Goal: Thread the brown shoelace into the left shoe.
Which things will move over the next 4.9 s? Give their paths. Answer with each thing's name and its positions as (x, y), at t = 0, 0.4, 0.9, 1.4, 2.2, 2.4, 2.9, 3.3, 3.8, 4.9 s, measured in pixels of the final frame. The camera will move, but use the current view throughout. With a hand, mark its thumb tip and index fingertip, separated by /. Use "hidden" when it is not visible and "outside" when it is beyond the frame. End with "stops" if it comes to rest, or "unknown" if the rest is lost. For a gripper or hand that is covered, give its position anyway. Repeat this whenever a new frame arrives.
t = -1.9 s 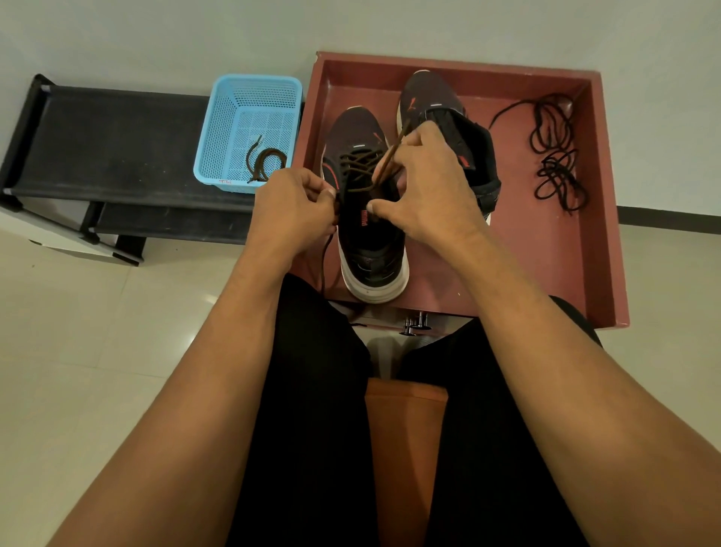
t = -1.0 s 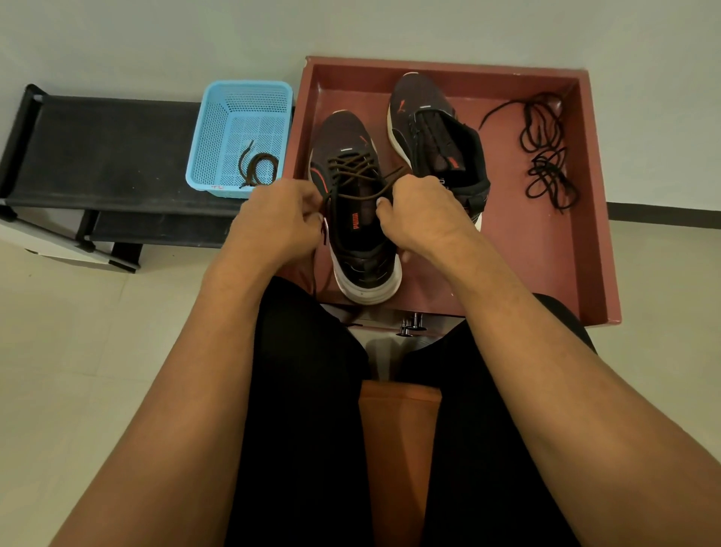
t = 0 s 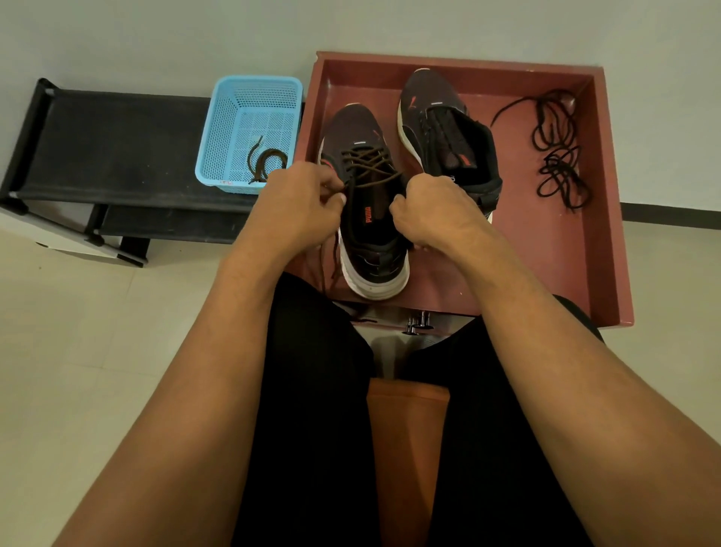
brown shoelace: (366, 169) (363, 172) (361, 168) (362, 167) (350, 160) (352, 160) (347, 168) (371, 161) (374, 162) (369, 166)
left hand: (338, 199)/(341, 199) (330, 210)/(329, 220) (327, 202)/(328, 217) (326, 187)/(326, 203) (313, 140)/(325, 141) (310, 141)/(320, 142) (303, 143)/(301, 139) (362, 134)/(369, 133) (369, 155)/(370, 152) (374, 184)/(372, 185)
right hand: (397, 199)/(407, 214) (401, 200)/(404, 224) (396, 194)/(407, 213) (384, 194)/(406, 196) (314, 227)/(319, 230) (314, 233)/(317, 226) (377, 154)/(364, 152) (386, 133)/(394, 138) (390, 137)/(399, 144) (386, 187)/(389, 183)

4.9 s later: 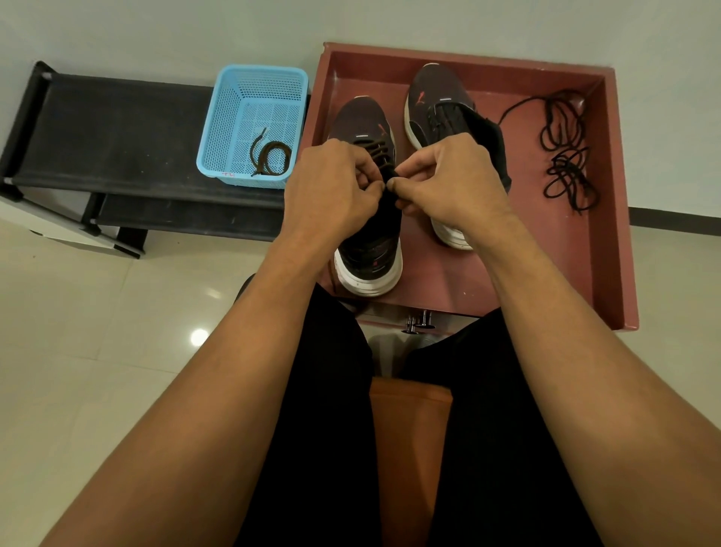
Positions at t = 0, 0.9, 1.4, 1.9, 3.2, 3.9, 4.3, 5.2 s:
left hand: (381, 180)/(378, 180) (381, 175)/(376, 165) (354, 190)/(331, 156) (343, 194)/(308, 190) (340, 201)/(327, 207) (346, 180)/(330, 205) (360, 176)/(320, 211) (342, 103)/(359, 127)
right hand: (393, 183)/(397, 179) (399, 182)/(396, 184) (408, 185)/(400, 189) (420, 171)/(421, 179) (419, 214)/(419, 222) (411, 193)/(408, 206) (413, 190)/(415, 206) (387, 130)/(389, 111)

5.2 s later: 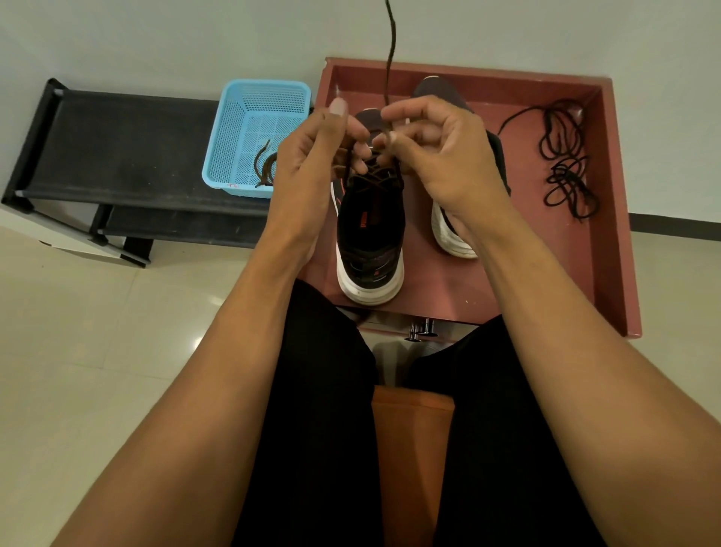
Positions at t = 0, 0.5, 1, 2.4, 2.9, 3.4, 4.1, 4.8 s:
brown shoelace: (373, 160) (367, 152) (378, 160) (369, 177) (371, 173) (369, 169) (362, 158) (364, 162)
left hand: (344, 118)/(360, 141) (361, 132)/(353, 124) (383, 170)/(367, 155) (323, 173)/(341, 168) (347, 190)/(344, 189) (351, 164)/(355, 184) (343, 153)/(359, 165) (354, 168)/(346, 164)
right hand: (388, 143)/(389, 124) (359, 163)/(354, 171) (381, 153)/(378, 149) (414, 143)/(412, 125) (392, 187)/(400, 184) (386, 161)/(390, 187) (376, 152)/(363, 164) (378, 168)/(386, 160)

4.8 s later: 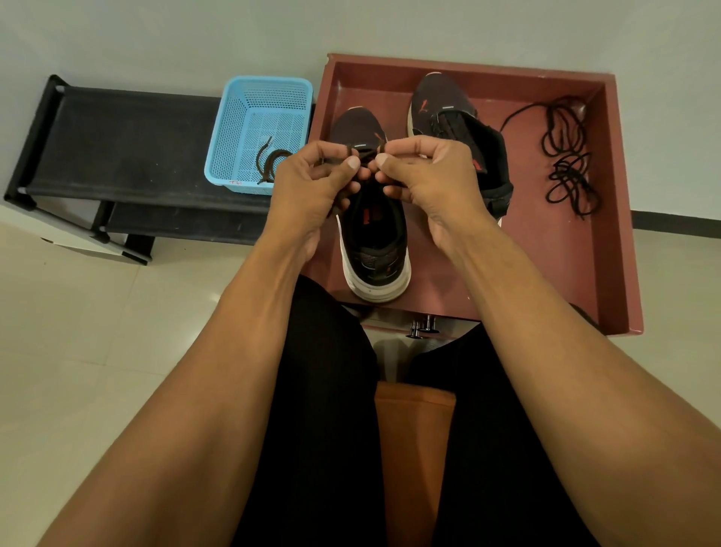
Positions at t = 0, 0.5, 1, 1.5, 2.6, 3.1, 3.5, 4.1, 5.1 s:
dark sneaker with white sole: (370, 208) (370, 208) (370, 208) (370, 208) (370, 208) (370, 208) (370, 208) (370, 201) (361, 151)
brown shoelace: (367, 159) (374, 164) (371, 163) (368, 164) (366, 168) (368, 162) (372, 165) (361, 114) (361, 114)
left hand: (357, 165)/(349, 161) (374, 177)/(367, 175) (361, 175)/(365, 172) (363, 169)/(358, 165) (365, 159)/(355, 174) (352, 164)/(349, 177) (352, 165)/(353, 181) (368, 213)/(346, 197) (340, 147)/(355, 153)
right hand: (381, 164)/(389, 157) (380, 175)/(370, 163) (376, 166)/(386, 153) (368, 173)/(377, 149) (366, 179)/(377, 169) (383, 174)/(392, 171) (397, 178)/(406, 182) (400, 215)/(404, 187) (360, 161)/(369, 143)

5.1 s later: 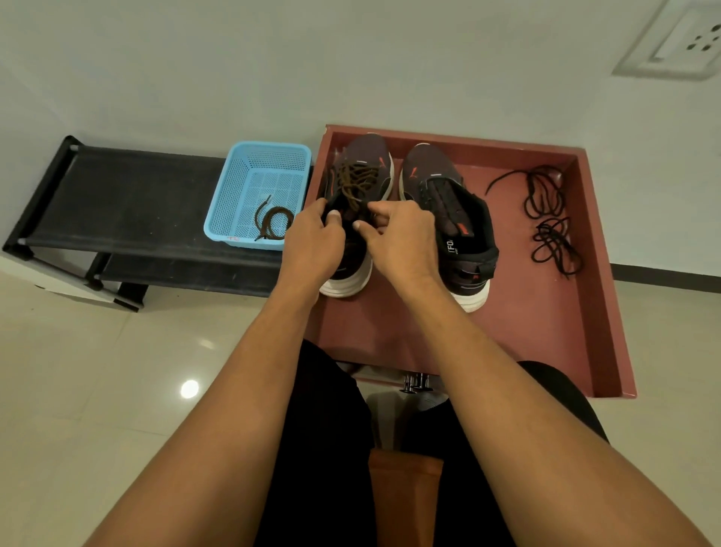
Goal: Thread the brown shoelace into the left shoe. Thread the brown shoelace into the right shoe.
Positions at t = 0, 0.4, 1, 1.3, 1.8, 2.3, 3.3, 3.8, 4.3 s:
dark sneaker with white sole: (448, 226) (448, 226) (446, 230) (437, 265) (429, 294) stops
brown shoelace: (273, 221) (273, 221) (273, 221) (273, 221) (273, 221) (273, 221) (274, 221) (257, 160) (550, 241)
left hand: (334, 212)/(349, 217) (337, 183)/(328, 159) (442, 238)/(433, 205) (431, 245)/(425, 246) (433, 267)/(419, 264) (258, 156)/(260, 152) (257, 201)/(249, 196) (254, 130)/(245, 122) (544, 204)/(534, 192)
right hand: (353, 224)/(362, 207) (436, 190)/(432, 176) (471, 208)/(466, 193) (457, 244)/(463, 246) (450, 257)/(459, 261) (297, 179)/(299, 175) (278, 204)/(272, 186) (275, 137)/(271, 125) (568, 186)/(546, 188)

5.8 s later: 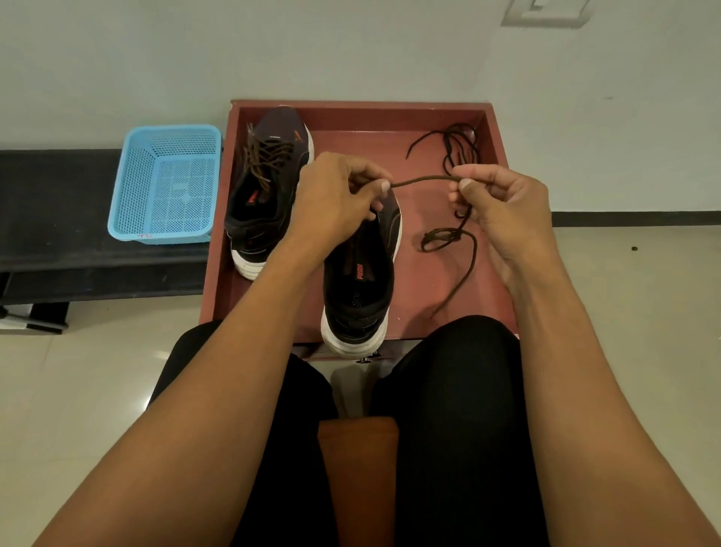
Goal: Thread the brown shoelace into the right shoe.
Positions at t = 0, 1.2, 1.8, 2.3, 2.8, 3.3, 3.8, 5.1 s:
dark sneaker with white sole: (362, 265) (362, 261) (365, 257) (365, 255) (365, 256) (365, 257) (367, 256) (373, 252)
brown shoelace: (448, 226) (428, 253) (422, 254) (430, 261) (431, 268) (427, 268) stops
left hand: (379, 182)/(386, 181) (370, 222)/(369, 213) (374, 212)/(369, 201) (365, 215)/(367, 204) (367, 219)/(366, 212) (366, 214)/(360, 212) (350, 209)/(347, 199) (373, 204)/(368, 191)
right hand: (465, 186)/(458, 172) (390, 213)/(385, 213) (382, 204)/(380, 204) (369, 220)/(374, 227) (383, 229)/(372, 210) (375, 221)/(378, 203) (373, 220)/(382, 212) (383, 212)/(391, 210)

